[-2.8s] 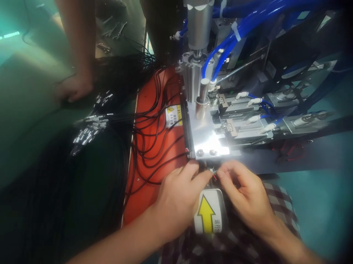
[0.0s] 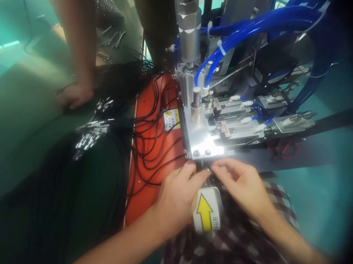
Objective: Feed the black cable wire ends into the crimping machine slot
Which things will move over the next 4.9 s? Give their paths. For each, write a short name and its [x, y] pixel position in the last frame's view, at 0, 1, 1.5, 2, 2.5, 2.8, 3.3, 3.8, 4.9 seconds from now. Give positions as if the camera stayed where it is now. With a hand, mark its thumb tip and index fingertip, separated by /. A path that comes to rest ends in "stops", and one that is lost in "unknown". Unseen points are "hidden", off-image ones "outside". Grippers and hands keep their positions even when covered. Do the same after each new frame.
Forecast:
black cable with stripped wire ends: [140, 175] [141, 174] [140, 174] [138, 174] [135, 178] [133, 179] [137, 191] [137, 191] hidden
left hand: [200, 179]/[207, 174] [198, 181]/[209, 173] [192, 179]/[205, 176] [179, 182]/[190, 179] [168, 185]/[179, 180] [169, 181]/[177, 174] [169, 197]/[180, 177] [171, 193]/[177, 175] [169, 176]/[178, 159]
right hand: [215, 167]/[213, 171] [213, 165]/[220, 181] [214, 167]/[218, 180] [215, 166]/[218, 179] [214, 166]/[219, 180] [214, 166]/[219, 180] [214, 166]/[220, 180] [215, 166]/[221, 181] [246, 237]/[252, 250]

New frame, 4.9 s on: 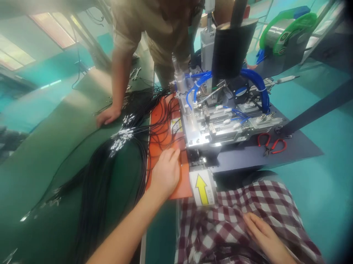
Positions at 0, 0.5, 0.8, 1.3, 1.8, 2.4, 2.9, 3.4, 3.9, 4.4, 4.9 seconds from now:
black cable with stripped wire ends: hidden hidden hidden hidden hidden [147, 197] [161, 191] [162, 194] [166, 187] [166, 192] [161, 183]
left hand: [175, 164]/[181, 153] [172, 166]/[178, 151] [170, 170]/[179, 152] [166, 166]/[179, 150] [167, 164]/[179, 151] [128, 182]/[140, 173] [137, 167]/[129, 158] [149, 145]/[143, 140] [106, 162]/[98, 158] [102, 164]/[95, 160] [217, 223]/[218, 195]
right hand: [242, 218]/[250, 232] [218, 234]/[228, 246] [181, 257]/outside [153, 259]/[124, 248] [148, 254]/[128, 254] [158, 242]/[158, 243] [201, 221]/[206, 236] [198, 214]/[203, 230] [209, 220]/[209, 217] [204, 220]/[208, 223] [207, 207]/[212, 204]

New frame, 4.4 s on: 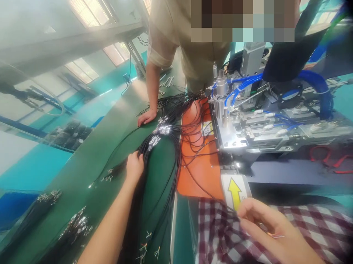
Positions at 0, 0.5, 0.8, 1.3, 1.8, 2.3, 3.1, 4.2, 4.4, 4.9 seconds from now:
black cable with stripped wire ends: [197, 184] [197, 174] [192, 173] [187, 176] [192, 170] [188, 171] [189, 173] [191, 170] stops
left hand: [143, 152]/[138, 148] [257, 221]/[259, 195] [240, 206]/[251, 212] [235, 190]/[228, 205] [251, 182]/[254, 189] [238, 178]/[238, 184] [234, 167]/[234, 182] [238, 167]/[238, 177] [239, 167]/[240, 179] [240, 172]/[243, 176]
right hand: [238, 219]/[242, 223] [243, 206]/[249, 204] [228, 242]/[221, 225] outside/[197, 262] [256, 176]/[254, 179] [247, 171]/[249, 179] [252, 170]/[249, 171] [245, 171]/[246, 172] [242, 167]/[242, 174] [246, 172]/[247, 179]

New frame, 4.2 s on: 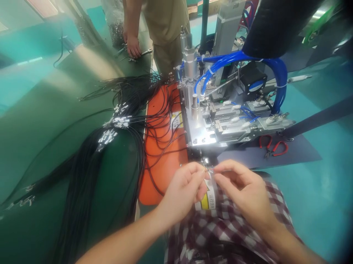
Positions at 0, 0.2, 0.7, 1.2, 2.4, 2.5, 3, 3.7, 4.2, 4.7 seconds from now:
black cable with stripped wire ends: [153, 181] [153, 179] [152, 181] [153, 179] [150, 183] [150, 184] [150, 179] [153, 173] [155, 172] [155, 171]
left hand: [207, 171]/[208, 182] [209, 171]/[209, 184] [210, 177]/[213, 180] [212, 179]/[212, 182] [209, 174]/[205, 179] [206, 169]/[204, 178] [204, 169]/[205, 180] [205, 170]/[207, 177] stops
right hand: [214, 173]/[215, 174] [212, 170]/[211, 176] [216, 176]/[216, 185] [210, 180]/[217, 196] [205, 178]/[213, 193] [206, 178]/[212, 192] [212, 182]/[213, 197] [223, 171]/[219, 173] [216, 168]/[205, 160] [219, 167]/[211, 159]

